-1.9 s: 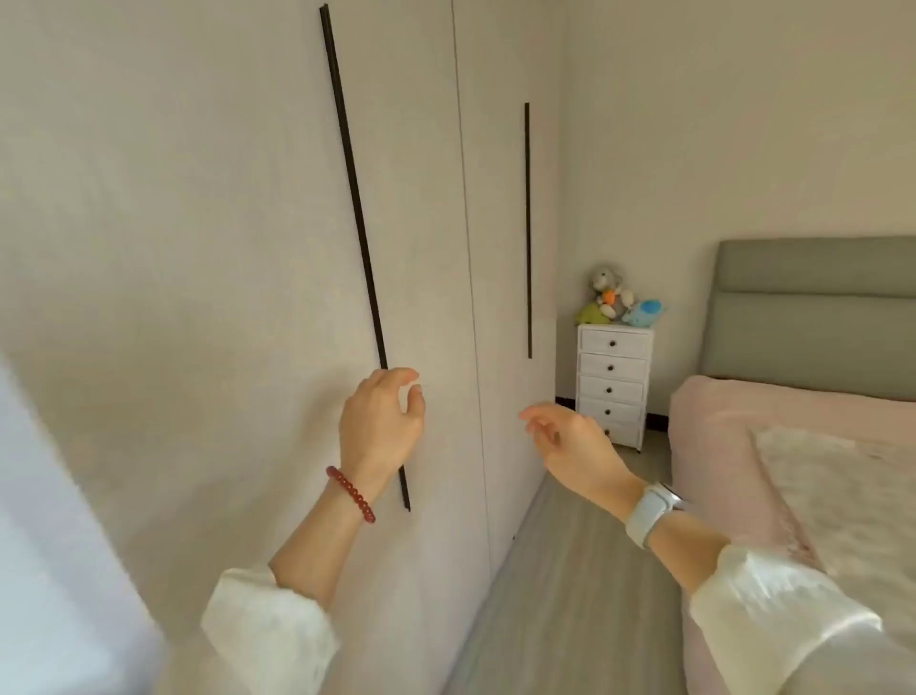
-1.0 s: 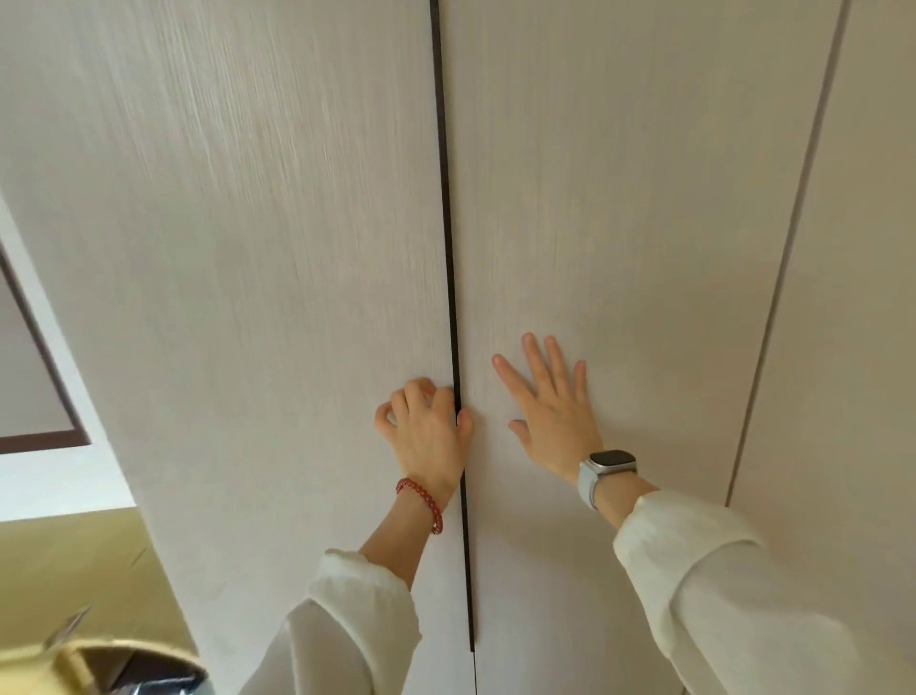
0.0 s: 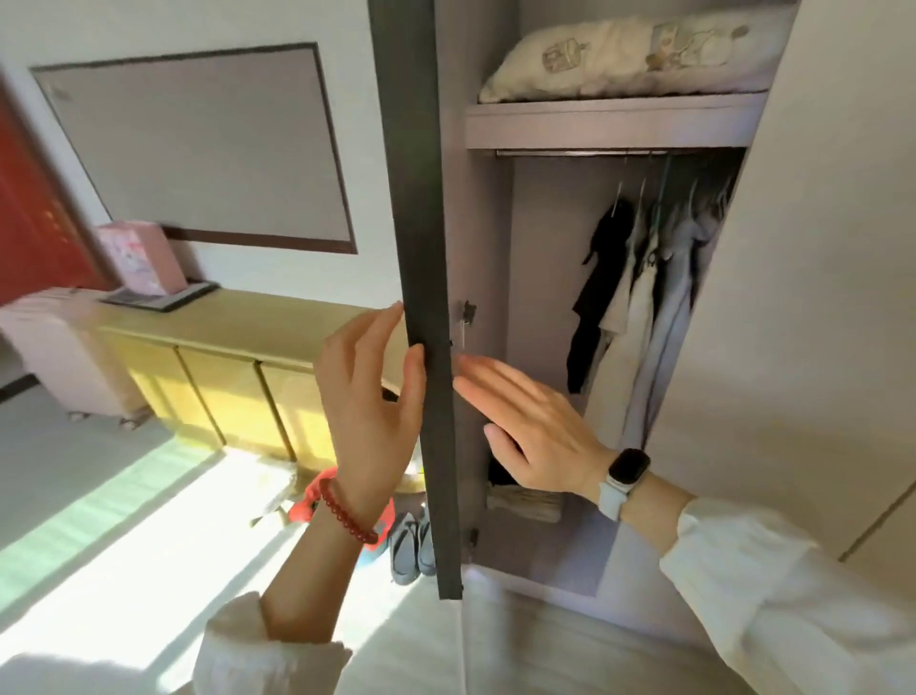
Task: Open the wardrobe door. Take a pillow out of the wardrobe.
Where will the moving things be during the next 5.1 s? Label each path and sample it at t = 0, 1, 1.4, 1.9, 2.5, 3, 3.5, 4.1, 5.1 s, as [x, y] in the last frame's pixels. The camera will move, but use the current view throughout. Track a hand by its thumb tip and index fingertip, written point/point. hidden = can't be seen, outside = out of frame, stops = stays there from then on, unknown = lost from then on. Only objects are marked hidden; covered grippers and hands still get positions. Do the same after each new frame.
wardrobe door with black handle: [419, 272] [431, 100] stops
plain wardrobe door: [801, 330] [801, 330] outside outside outside outside stops
pink and white cartoon pillow: [651, 57] [651, 57] [651, 57] [651, 57] [651, 57] [651, 57] [651, 57] [707, 42] [904, 349]
left hand: [416, 342]/[397, 307] [733, 158]/[736, 107] [780, 171]/[766, 92] outside outside outside [741, 59]/[756, 12] [704, 44]/[695, 43] outside
right hand: [487, 416]/[456, 364] [799, 204]/[799, 150] [821, 225]/[824, 170] outside outside outside [885, 60]/[892, 14] [811, 50]/[797, 42] outside

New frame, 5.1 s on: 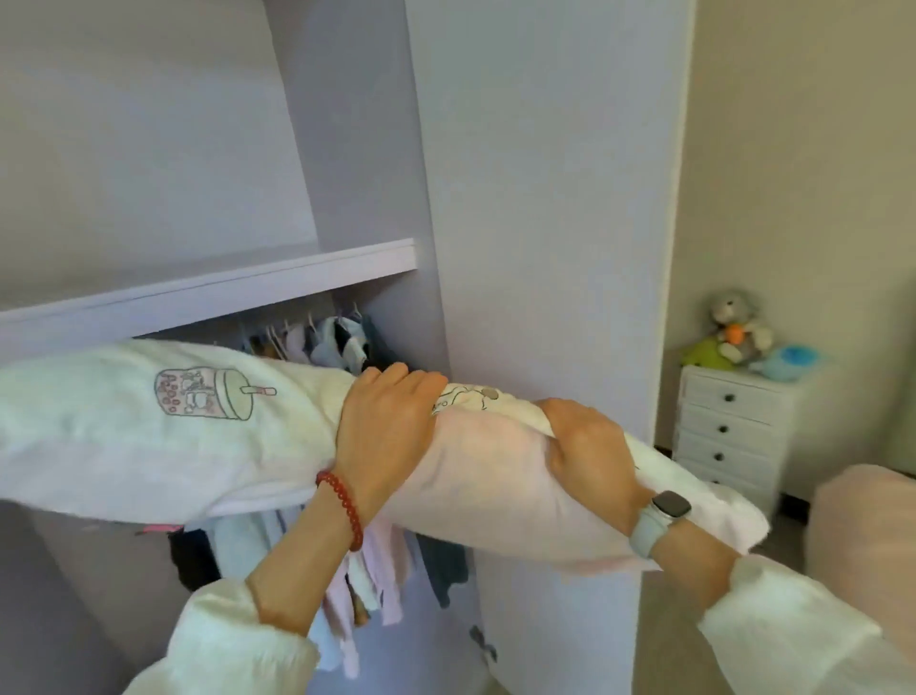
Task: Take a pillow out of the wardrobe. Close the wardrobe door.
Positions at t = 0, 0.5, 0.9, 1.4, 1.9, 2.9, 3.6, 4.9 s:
wardrobe door with black handle: outside outside outside outside outside outside outside [40, 454]
plain wardrobe door: [551, 258] [551, 258] [551, 258] [560, 294] [523, 337] [372, 371] stops
pink and white cartoon pillow: [386, 451] outside outside stops
left hand: [408, 409]/[424, 406] outside outside [666, 431]/[707, 408] [593, 448]/[586, 446] outside outside [248, 548]/[249, 487]
right hand: [555, 433]/[538, 423] outside outside [769, 542]/[753, 497] [606, 516]/[594, 472] outside outside [292, 518]/[276, 470]

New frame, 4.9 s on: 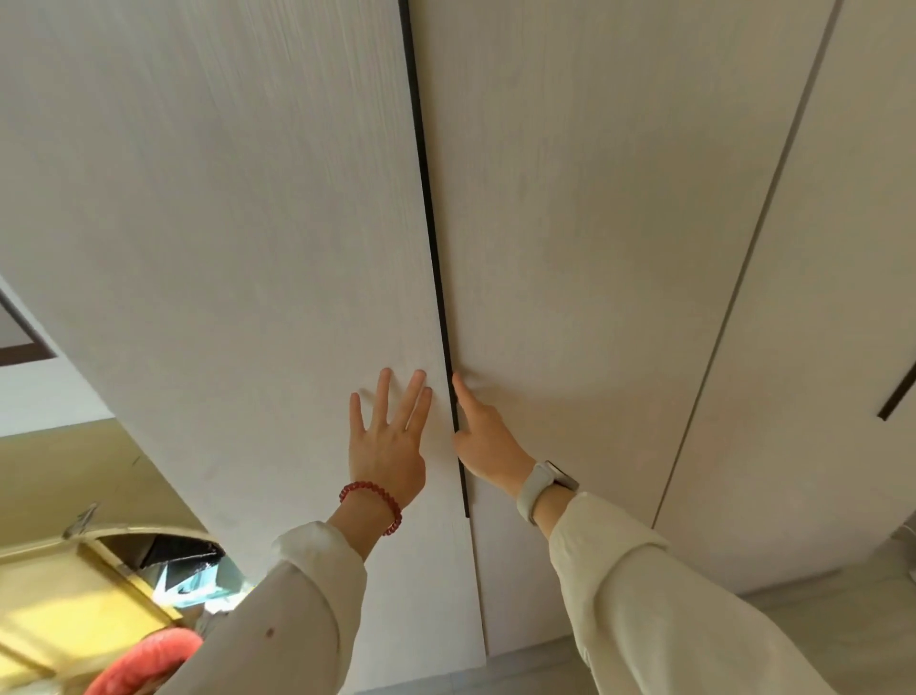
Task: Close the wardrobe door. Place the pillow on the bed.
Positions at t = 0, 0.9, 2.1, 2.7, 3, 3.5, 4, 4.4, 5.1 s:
wardrobe door with black handle: [265, 287] [287, 293] hidden hidden hidden hidden hidden hidden hidden
right hand: [460, 430]/[454, 370] [469, 412]/[454, 359] unknown

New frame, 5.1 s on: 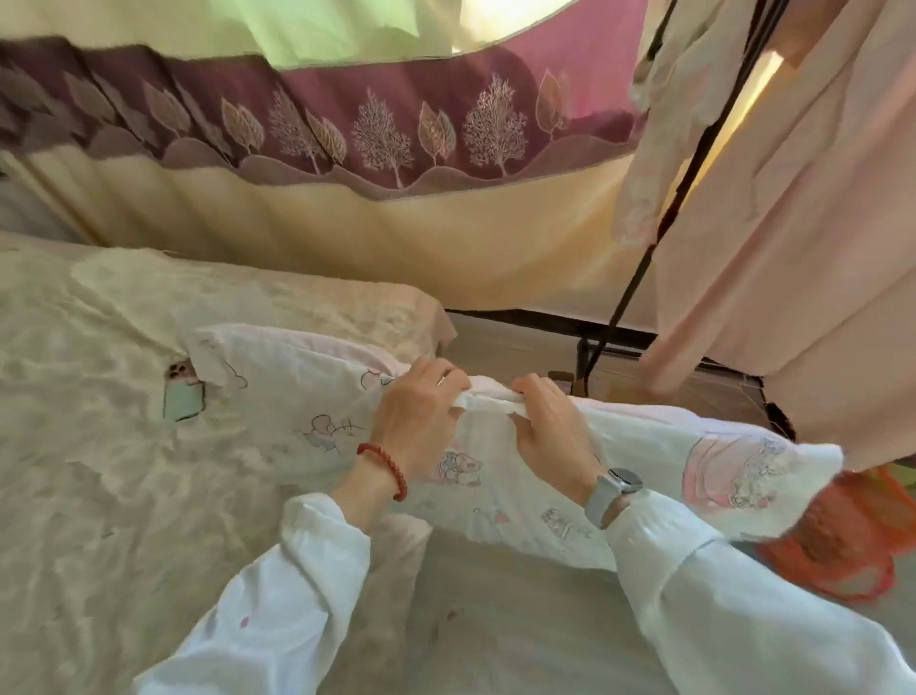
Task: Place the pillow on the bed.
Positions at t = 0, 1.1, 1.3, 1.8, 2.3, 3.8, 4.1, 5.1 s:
pink and white cartoon pillow: [487, 451] [318, 112] [292, 110] [211, 112] [71, 100] outside outside outside
left hand: [450, 409]/[456, 398] [281, 79]/[284, 92] [252, 91]/[256, 90] [147, 75]/[150, 90] [23, 86]/[22, 90] outside outside outside
right hand: [514, 408]/[515, 393] [323, 90]/[320, 84] [291, 83]/[291, 82] [177, 74]/[178, 77] [57, 79]/[51, 78] outside outside outside

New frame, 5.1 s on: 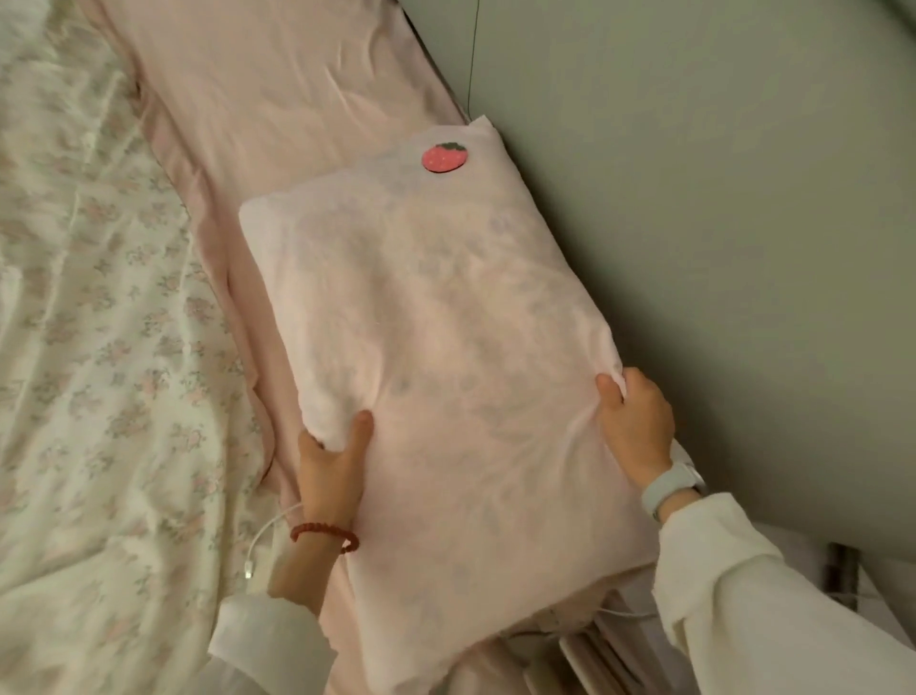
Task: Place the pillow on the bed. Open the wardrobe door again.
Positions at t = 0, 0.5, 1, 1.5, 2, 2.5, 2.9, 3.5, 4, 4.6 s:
pink and white cartoon pillow: [458, 394] [455, 385] [435, 351] [447, 369] [440, 372] [449, 366] stops
left hand: [366, 411]/[333, 413] [339, 369]/[292, 376] [334, 324]/[300, 312] [368, 411]/[350, 413] [369, 437]/[349, 444] [260, 677]/[228, 629] outside outside unknown
right hand: [604, 378]/[613, 386] [551, 324]/[586, 303] [516, 259]/[534, 234] [559, 342]/[583, 326] [577, 387]/[603, 361] [438, 585]/[459, 530] outside outside unknown

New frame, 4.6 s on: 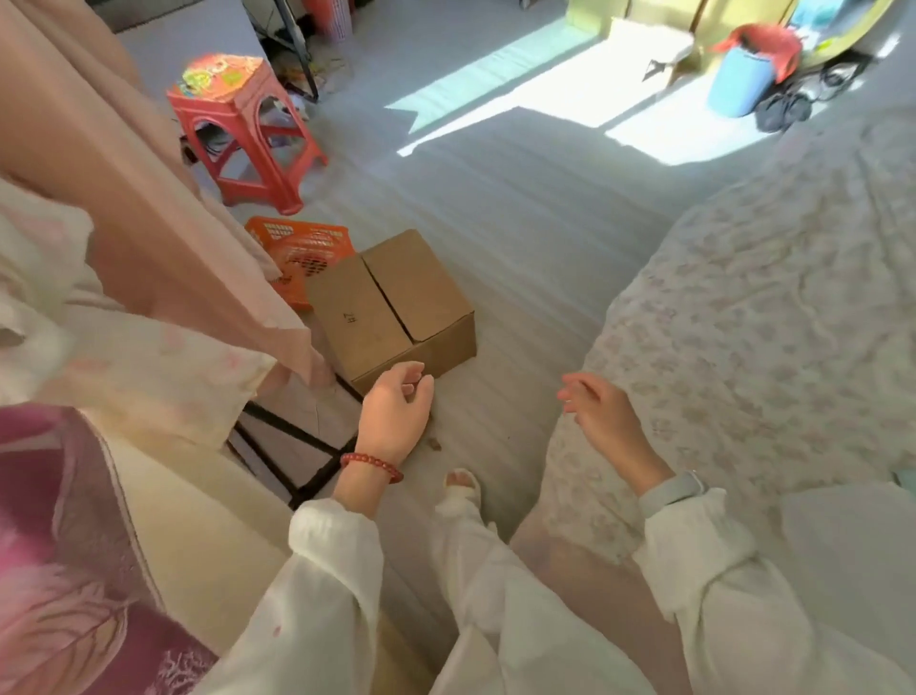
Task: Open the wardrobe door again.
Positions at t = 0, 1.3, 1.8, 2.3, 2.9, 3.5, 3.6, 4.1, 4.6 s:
left hand: [426, 373]/[421, 361] outside outside outside outside outside outside outside outside
right hand: [570, 387]/[554, 380] outside outside outside outside outside outside outside outside

